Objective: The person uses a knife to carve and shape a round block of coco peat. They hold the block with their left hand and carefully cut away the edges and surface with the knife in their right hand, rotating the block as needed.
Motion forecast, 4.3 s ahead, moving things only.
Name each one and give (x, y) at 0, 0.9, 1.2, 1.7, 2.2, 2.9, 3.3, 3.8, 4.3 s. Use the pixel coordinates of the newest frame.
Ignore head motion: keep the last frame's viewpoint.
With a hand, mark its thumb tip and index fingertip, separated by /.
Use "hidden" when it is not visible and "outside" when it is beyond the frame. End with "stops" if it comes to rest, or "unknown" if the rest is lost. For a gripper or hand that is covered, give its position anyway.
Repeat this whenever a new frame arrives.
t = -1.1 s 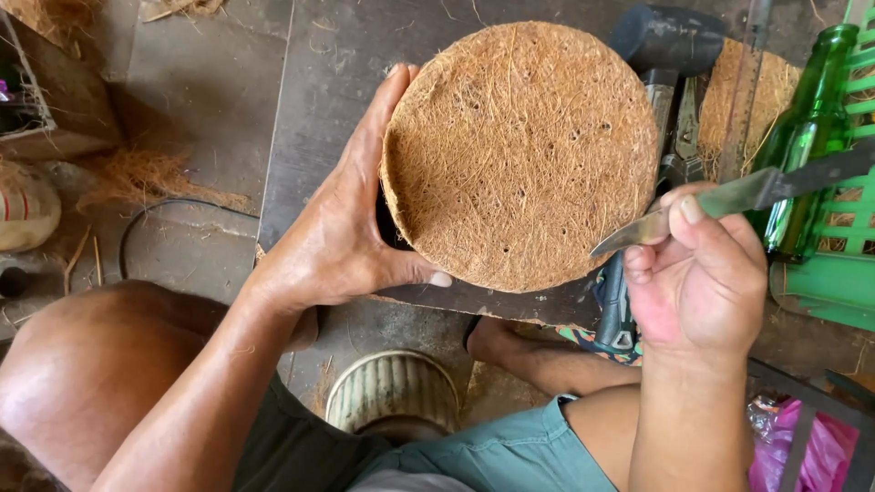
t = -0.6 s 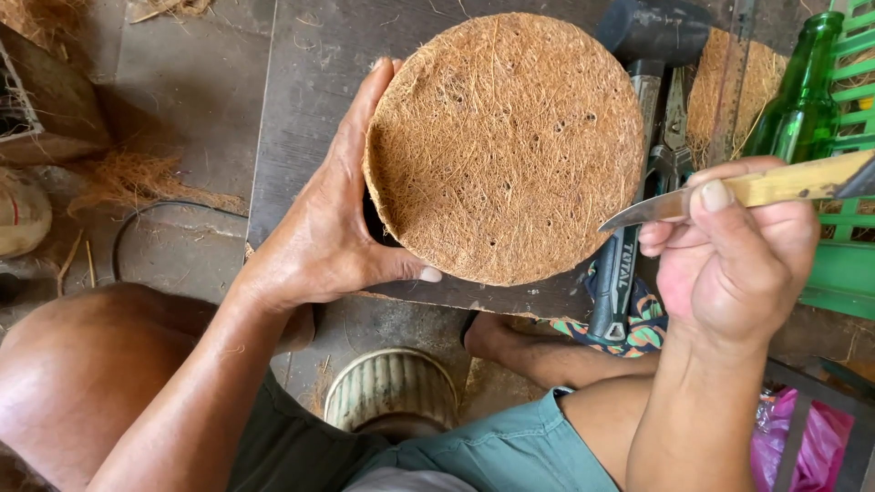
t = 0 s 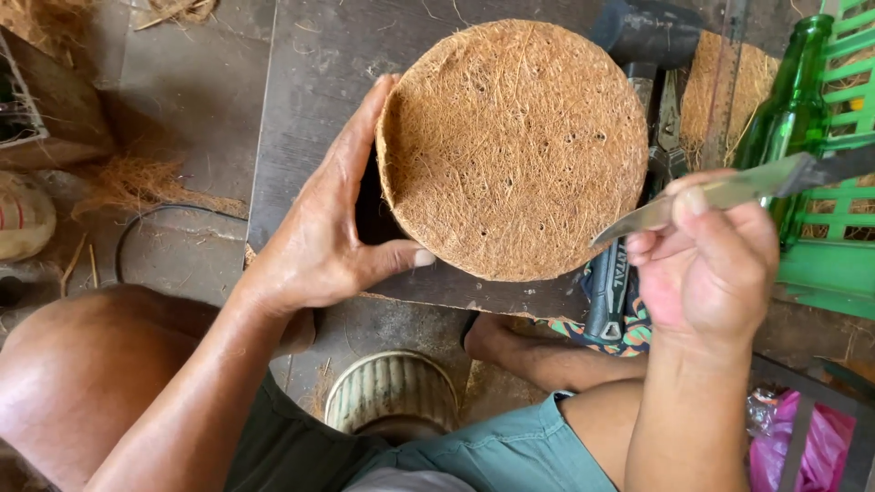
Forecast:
round coco peat block: (513, 150) (515, 155) (515, 153) (518, 152) (517, 151) (519, 154) (516, 159) (514, 162) (513, 169)
knife with black handle: (738, 189) (740, 183) (763, 196) (758, 186) (787, 197) (781, 175) (796, 173) (812, 143) (821, 148)
left hand: (434, 256)/(385, 86) (483, 288)/(362, 98) (478, 290)/(360, 94) (477, 283)/(363, 78) (474, 286)/(360, 77) (478, 282)/(368, 65) (474, 233)/(384, 79) (461, 218)/(378, 73) (487, 309)/(348, 95)
right hand: (684, 203)/(679, 189) (675, 206)/(673, 195) (723, 197)/(717, 188) (705, 193)/(708, 187) (744, 194)/(734, 183) (719, 170)/(719, 160) (756, 166)/(754, 160) (769, 128)/(761, 127) (748, 156)/(742, 149)

